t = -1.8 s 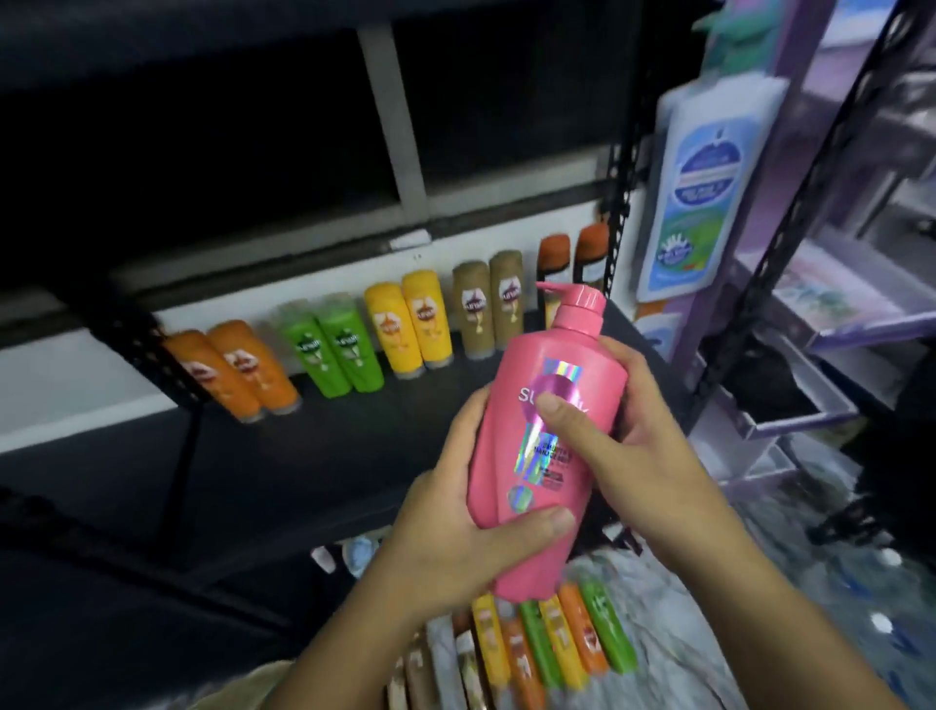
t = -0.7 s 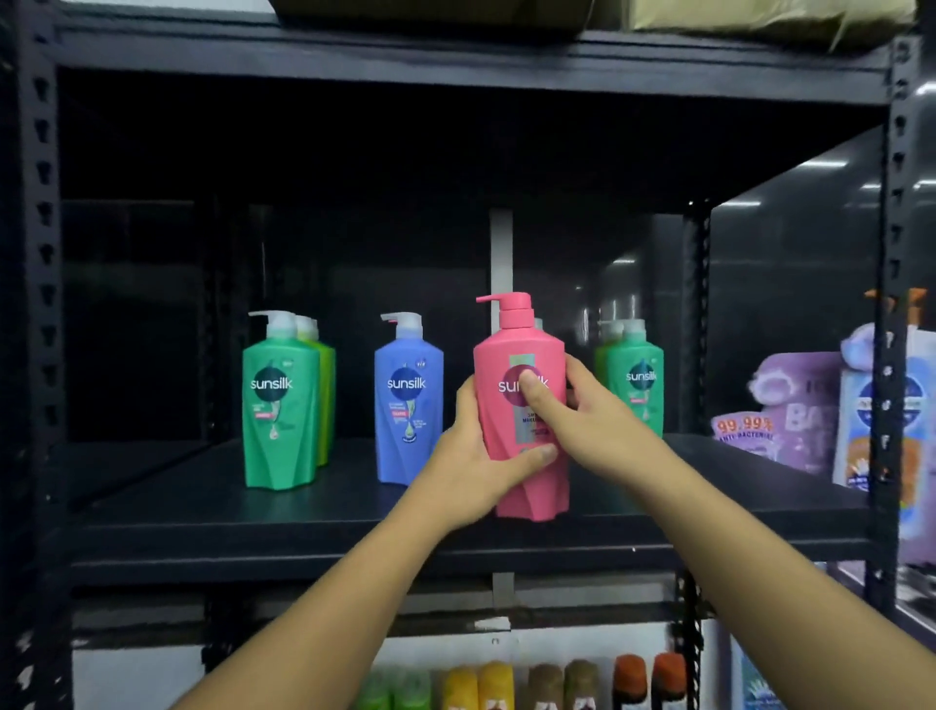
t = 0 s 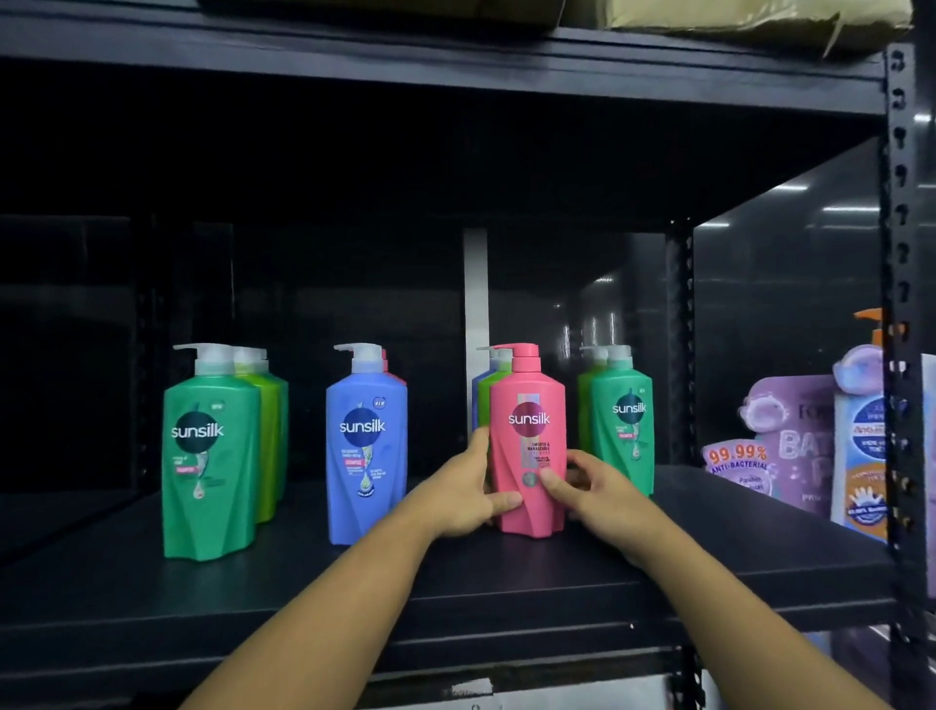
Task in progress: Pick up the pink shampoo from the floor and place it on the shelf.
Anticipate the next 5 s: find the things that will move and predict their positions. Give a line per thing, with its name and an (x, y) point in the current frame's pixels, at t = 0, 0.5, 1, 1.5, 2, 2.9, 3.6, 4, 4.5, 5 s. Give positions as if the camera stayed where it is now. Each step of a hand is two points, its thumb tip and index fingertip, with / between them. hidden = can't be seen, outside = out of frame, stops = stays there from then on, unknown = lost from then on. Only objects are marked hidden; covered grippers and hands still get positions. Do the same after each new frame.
left hand: (525, 498)/(510, 426) (515, 493)/(501, 420) (494, 479)/(486, 434) (387, 491)/(323, 419) (391, 506)/(348, 429) (355, 536)/(336, 499) (257, 514)/(169, 443) (247, 511)/(167, 450) (299, 585)/(290, 558) outside
right hand: (534, 476)/(536, 465) (536, 501)/(539, 461) (528, 500)/(540, 454) (518, 518)/(542, 432) (521, 517)/(541, 448) (486, 528)/(502, 500) (334, 523)/(396, 450) (343, 520)/(394, 457) (335, 596)/(364, 568) outside

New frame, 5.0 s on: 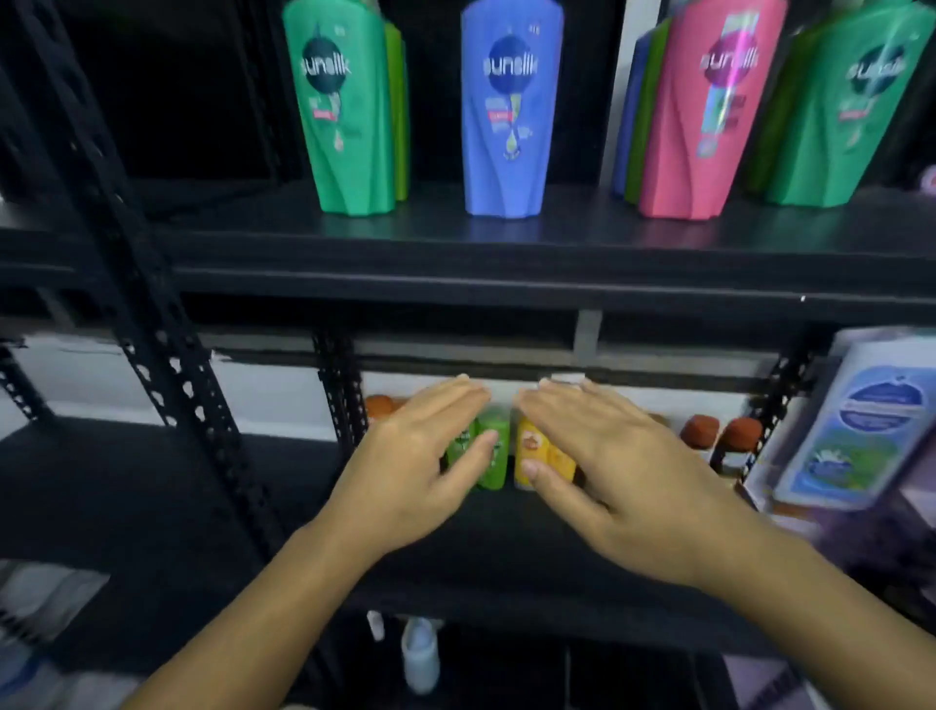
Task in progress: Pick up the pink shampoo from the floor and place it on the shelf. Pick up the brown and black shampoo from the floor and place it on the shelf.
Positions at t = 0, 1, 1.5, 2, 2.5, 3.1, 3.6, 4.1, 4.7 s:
left hand: (490, 434)/(487, 388) outside outside outside outside outside outside outside outside
right hand: (530, 462)/(514, 393) outside outside outside outside outside outside outside outside

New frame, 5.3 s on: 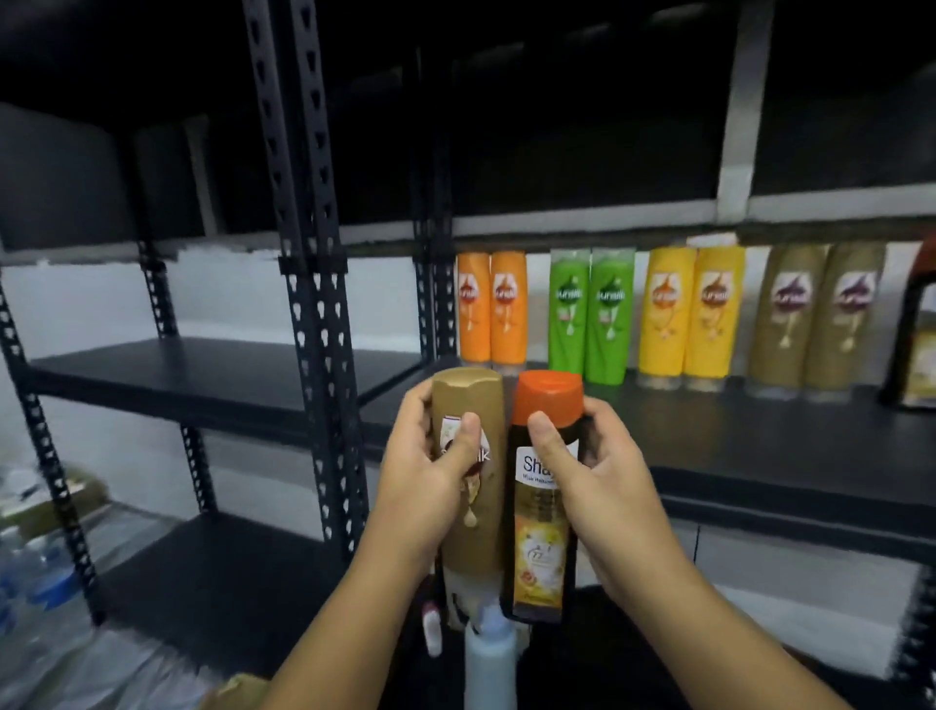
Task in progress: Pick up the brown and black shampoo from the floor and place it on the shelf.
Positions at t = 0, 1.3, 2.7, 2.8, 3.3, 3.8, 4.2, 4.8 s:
brown Sunsilk bottle: (471, 480) (495, 346) (470, 320) stops
black Shayla bottle with orange cap: (543, 495) (551, 344) (512, 320) stops
left hand: (474, 418)/(465, 383) (514, 382)/(486, 324) (466, 361)/(459, 332) (466, 360)/(460, 332) (465, 360)/(452, 359) (473, 402)/(471, 402) (495, 490)/(498, 459) outside
right hand: (531, 416)/(539, 400) (536, 409)/(550, 356) (505, 369)/(517, 349) (502, 368)/(516, 350) (498, 363)/(521, 373) (494, 402)/(496, 408) (514, 494)/(514, 445) outside

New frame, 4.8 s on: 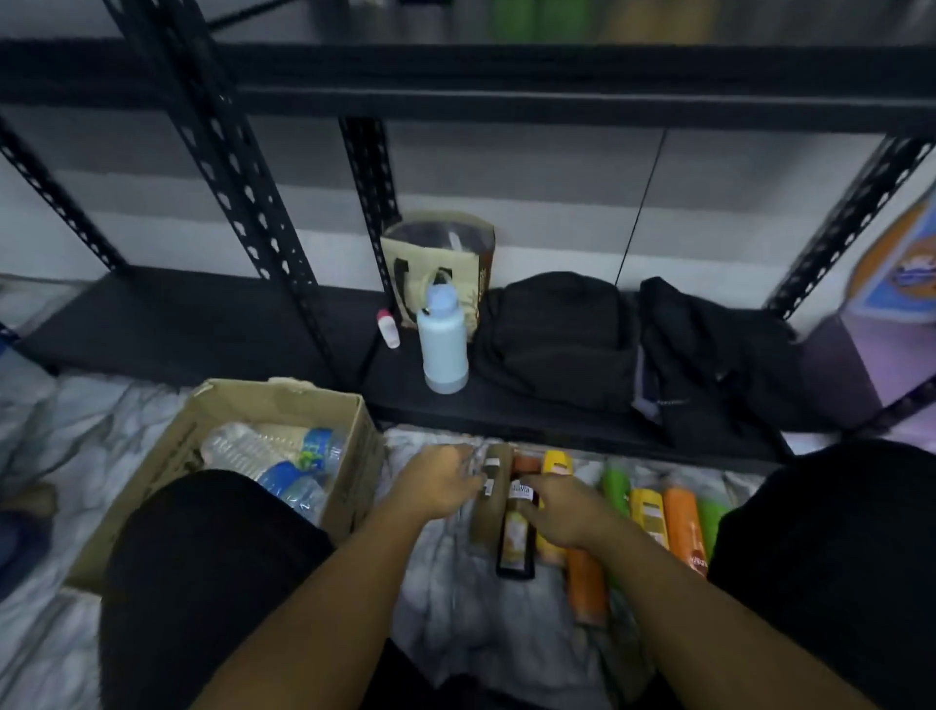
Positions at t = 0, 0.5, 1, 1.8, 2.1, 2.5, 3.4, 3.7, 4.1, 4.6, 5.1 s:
brown Sunsilk bottle: (490, 498) (490, 498) (489, 481) (461, 501) (458, 468) (458, 469) (467, 407) (505, 166) outside outside outside
black Shayla bottle with orange cap: (518, 524) (518, 524) (514, 517) (498, 519) (494, 473) (495, 464) (518, 416) (610, 152) outside outside outside
left hand: (480, 475)/(468, 471) (494, 512)/(481, 500) (496, 485)/(479, 476) (468, 502)/(470, 491) (463, 488)/(466, 450) (465, 493)/(466, 460) (481, 382)/(472, 356) (520, 71)/(481, 38) outside outside outside
right hand: (516, 501)/(521, 497) (523, 507)/(526, 485) (513, 494)/(520, 483) (478, 514)/(488, 495) (484, 488)/(493, 449) (489, 483)/(491, 455) (512, 379)/(521, 357) (600, 67)/(610, 43) outside outside outside

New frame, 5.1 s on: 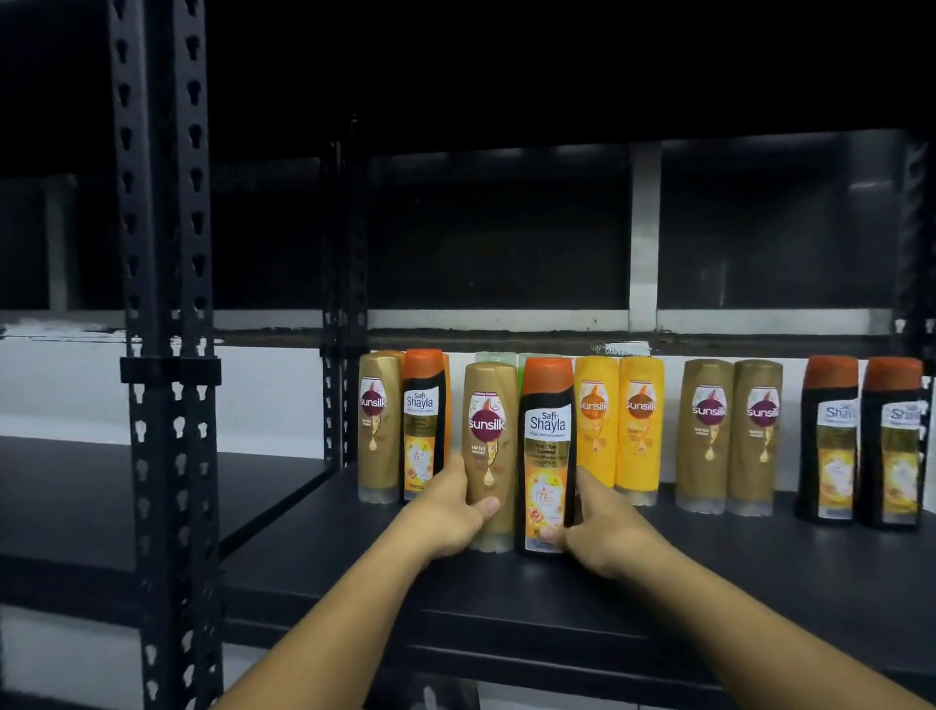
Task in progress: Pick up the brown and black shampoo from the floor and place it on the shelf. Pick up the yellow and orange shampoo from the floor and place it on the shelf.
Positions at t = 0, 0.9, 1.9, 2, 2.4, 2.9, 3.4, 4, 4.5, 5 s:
brown Sunsilk bottle: (490, 455) (495, 430) (496, 428) (497, 429) (493, 430) (481, 427) stops
black Shayla bottle with orange cap: (547, 455) (544, 431) (544, 430) (544, 430) (541, 432) (527, 437) stops
left hand: (497, 496)/(481, 465) (492, 479)/(478, 435) (491, 478)/(475, 434) (491, 479)/(475, 434) (488, 484)/(472, 495) (518, 571)/(504, 581) outside outside outside outside
right hand: (541, 536)/(549, 477) (535, 498)/(555, 465) (533, 498)/(553, 470) (533, 498)/(553, 470) (530, 494)/(562, 504) (531, 574)/(541, 578) outside outside outside outside

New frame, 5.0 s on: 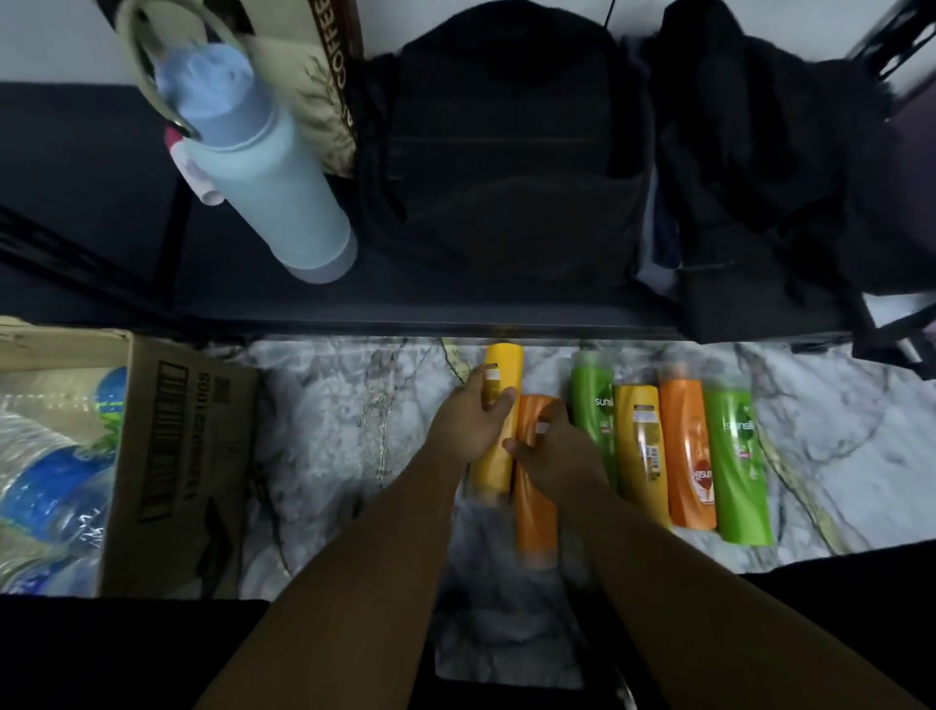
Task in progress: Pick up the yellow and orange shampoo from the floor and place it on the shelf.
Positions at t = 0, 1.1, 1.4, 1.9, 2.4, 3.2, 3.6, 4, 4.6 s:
yellow Sunsilk bottle: (497, 420) (461, 428) (458, 469) (456, 481) (428, 433) hidden hidden hidden hidden
orange Sunsilk bottle: (535, 479) (516, 456) (514, 468) (506, 497) (546, 465) hidden hidden hidden hidden
left hand: (514, 387)/(491, 367) (486, 427)/(475, 397) (465, 512)/(465, 465) (467, 516)/(456, 476) (442, 331)/(426, 292) unknown
right hand: (503, 442)/(547, 415) (489, 460)/(494, 432) (511, 496)/(500, 456) (511, 526)/(500, 466) (572, 357)/(591, 314) unknown

